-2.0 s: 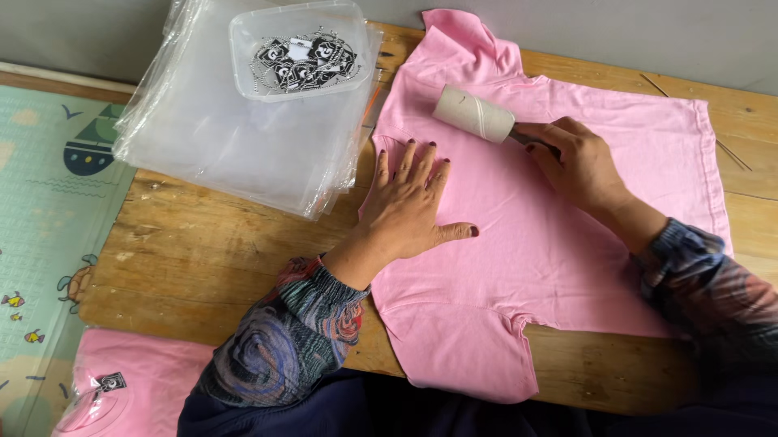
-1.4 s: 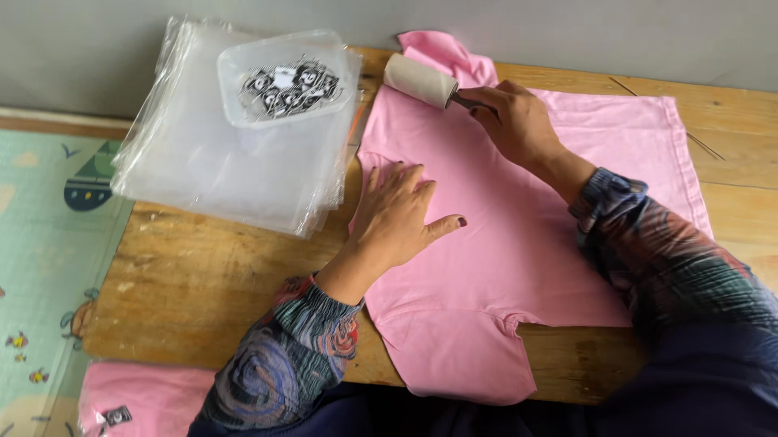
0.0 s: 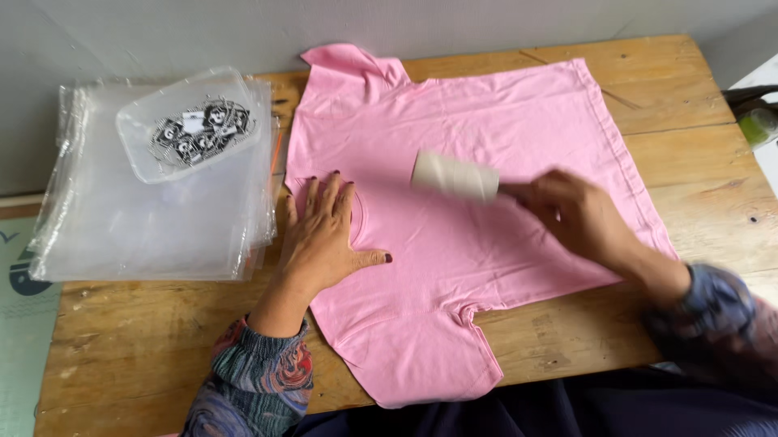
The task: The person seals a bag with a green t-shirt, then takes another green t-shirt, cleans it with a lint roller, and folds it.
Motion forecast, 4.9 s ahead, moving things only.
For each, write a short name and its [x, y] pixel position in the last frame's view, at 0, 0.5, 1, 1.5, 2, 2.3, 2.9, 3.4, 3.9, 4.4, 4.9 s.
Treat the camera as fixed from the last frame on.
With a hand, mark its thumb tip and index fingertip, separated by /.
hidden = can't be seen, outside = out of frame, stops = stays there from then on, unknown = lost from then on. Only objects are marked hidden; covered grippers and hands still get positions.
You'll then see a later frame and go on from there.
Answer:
pink t-shirt: [456, 209] [456, 208] [462, 207] [459, 207] [458, 205] [467, 207] [466, 203] [465, 206] [461, 202] [473, 202] [470, 201]
lint roller: [464, 180] [565, 67] [603, 70] [540, 173] [521, 260] [646, 157] [603, 240] [632, 259] [529, 274] [467, 317] [443, 346]
left hand: [389, 261]/[349, 184] [388, 258]/[348, 185] [398, 268]/[367, 194] [394, 266]/[367, 192] [405, 285]/[386, 202] [408, 282]/[386, 199] [407, 282]/[386, 200] [408, 284]/[386, 200] [407, 247]/[393, 204] [428, 240]/[425, 189] [428, 232]/[426, 183]
right hand: [514, 203]/[508, 196] [597, 105]/[593, 85] [632, 109]/[628, 86] [580, 211]/[574, 192] [581, 303]/[566, 277] [681, 206]/[677, 184] [656, 294]/[637, 265] [679, 323]/[674, 292] [589, 308]/[576, 289] [531, 318]/[504, 304] [509, 338]/[482, 330]

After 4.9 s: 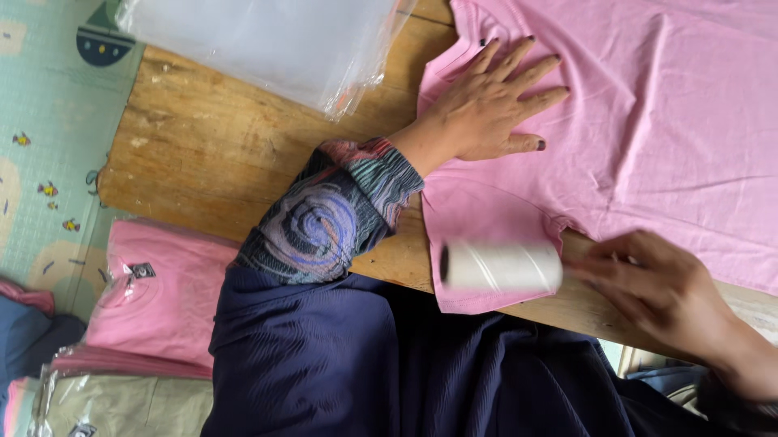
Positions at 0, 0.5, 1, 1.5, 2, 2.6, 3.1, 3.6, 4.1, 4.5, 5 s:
pink t-shirt: [614, 127] [626, 139] [612, 170] [601, 156] [593, 157] [587, 159] [594, 154] [580, 155] [591, 160] [597, 159] [600, 168]
lint roller: [513, 266] [590, 290] outside outside [508, 22] outside outside [588, 54] [655, 66] outside outside
left hand: [543, 146]/[568, 89] [540, 184]/[554, 128] [532, 169]/[568, 89] [539, 179]/[545, 100] [536, 186]/[518, 142] [533, 154]/[514, 59] [529, 156]/[514, 60] [513, 134]/[497, 31] [523, 159]/[519, 54] [517, 174]/[524, 67] [519, 183]/[523, 81]
right hand: [591, 285]/[570, 265] [680, 321]/[661, 313] [673, 25]/outside outside [572, 35]/[552, 14] [582, 6]/outside [623, 10]/outside [643, 105]/[641, 70] [697, 129]/[699, 99] outside outside

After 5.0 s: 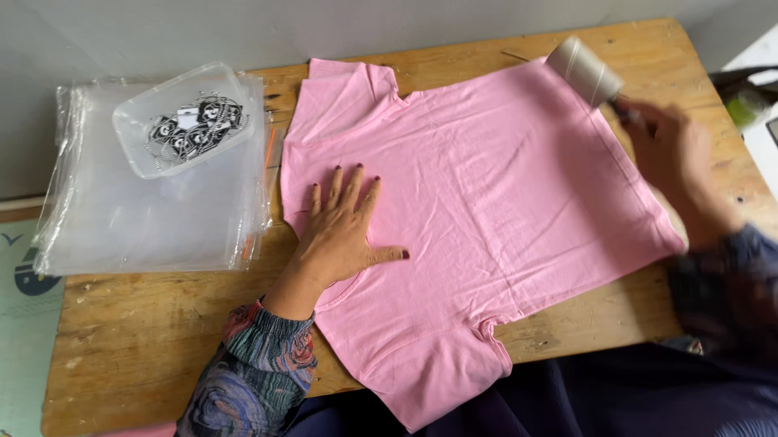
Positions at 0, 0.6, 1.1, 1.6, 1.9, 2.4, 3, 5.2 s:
pink t-shirt: [462, 218] [460, 219] [465, 222] [483, 216] [480, 222] [485, 216] [485, 225] [439, 160]
lint roller: [590, 76] [606, 108] [584, 213] [571, 285] [710, 206] [738, 241] [688, 203] hidden
left hand: [408, 255]/[376, 179] [399, 292]/[386, 194] [429, 321]/[390, 256] [435, 326]/[391, 269] [432, 327]/[388, 270] [434, 330]/[390, 273] [441, 335]/[395, 278] [353, 350]/[385, 333]
right hand: [626, 118]/[622, 104] [639, 150]/[637, 127] [617, 258]/[613, 236] [627, 333]/[609, 305] [724, 254]/[730, 233] [757, 294]/[761, 274] [711, 259]/[717, 234] [682, 109]/[711, 68]

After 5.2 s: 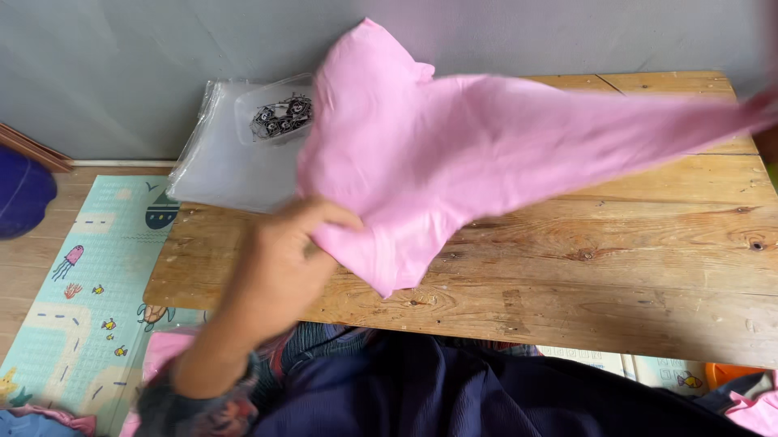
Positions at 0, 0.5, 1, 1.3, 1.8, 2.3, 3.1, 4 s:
pink t-shirt: [444, 152] [470, 199] [474, 202] [475, 202] [463, 198] [461, 199] [450, 194] [427, 195]
lint roller: hidden [628, 186] [586, 72] [586, 54] [492, 141] [557, 94] [391, 133] [409, 140]
left hand: [336, 243]/[356, 232] [377, 287]/[385, 259] [422, 187]/[407, 148] [424, 188]/[411, 145] [411, 201]/[384, 147] [419, 218]/[396, 159] [438, 264]/[429, 190] [313, 122]/[333, 120]
right hand: [701, 147]/[731, 111] [656, 243]/[664, 216] [593, 114]/[607, 112] [579, 109]/[591, 100] [541, 170]/[528, 144] [593, 132]/[579, 115] [436, 145]/[418, 133] [451, 162]/[435, 144]

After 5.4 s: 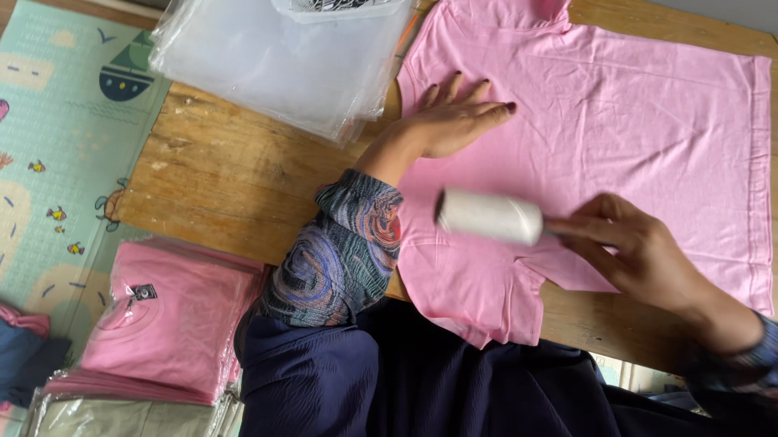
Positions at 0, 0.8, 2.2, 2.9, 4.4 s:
lint roller: [501, 218] [615, 52] [651, 133] [718, 37] [718, 181]
left hand: [505, 108]/[511, 98] [487, 154]/[475, 72] [526, 193]/[519, 102] [519, 190]/[518, 102] [512, 198]/[515, 107]
right hand: [567, 251]/[546, 223] [659, 105]/[646, 76] [694, 190]/[688, 161] [729, 105]/[730, 74] [726, 259]/[729, 226]

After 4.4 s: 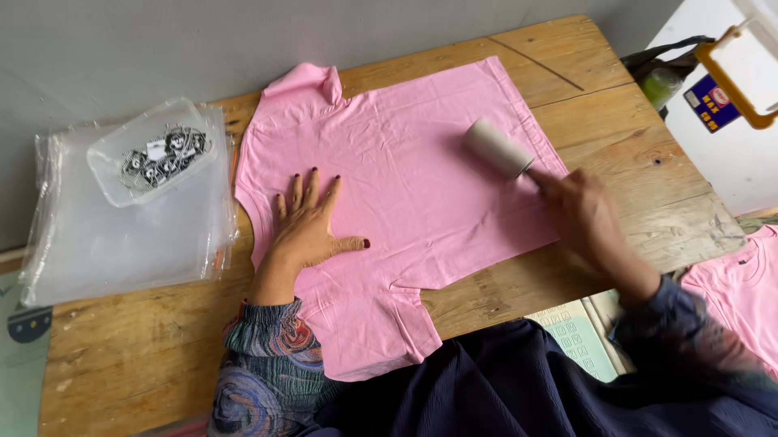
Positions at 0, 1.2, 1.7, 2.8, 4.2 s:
pink t-shirt: [389, 194] [409, 203] [405, 205] [395, 191] [413, 223]
lint roller: [506, 152] [586, 207] [594, 195] [402, 306] [307, 156]
left hand: [369, 245]/[337, 179] [393, 306]/[360, 251] [393, 303]/[357, 249] [361, 199]/[373, 177] [392, 246]/[358, 192]
right hand: [549, 199]/[533, 177] [615, 260]/[606, 236] [617, 245]/[612, 219] [462, 296]/[430, 292] [360, 149]/[340, 140]

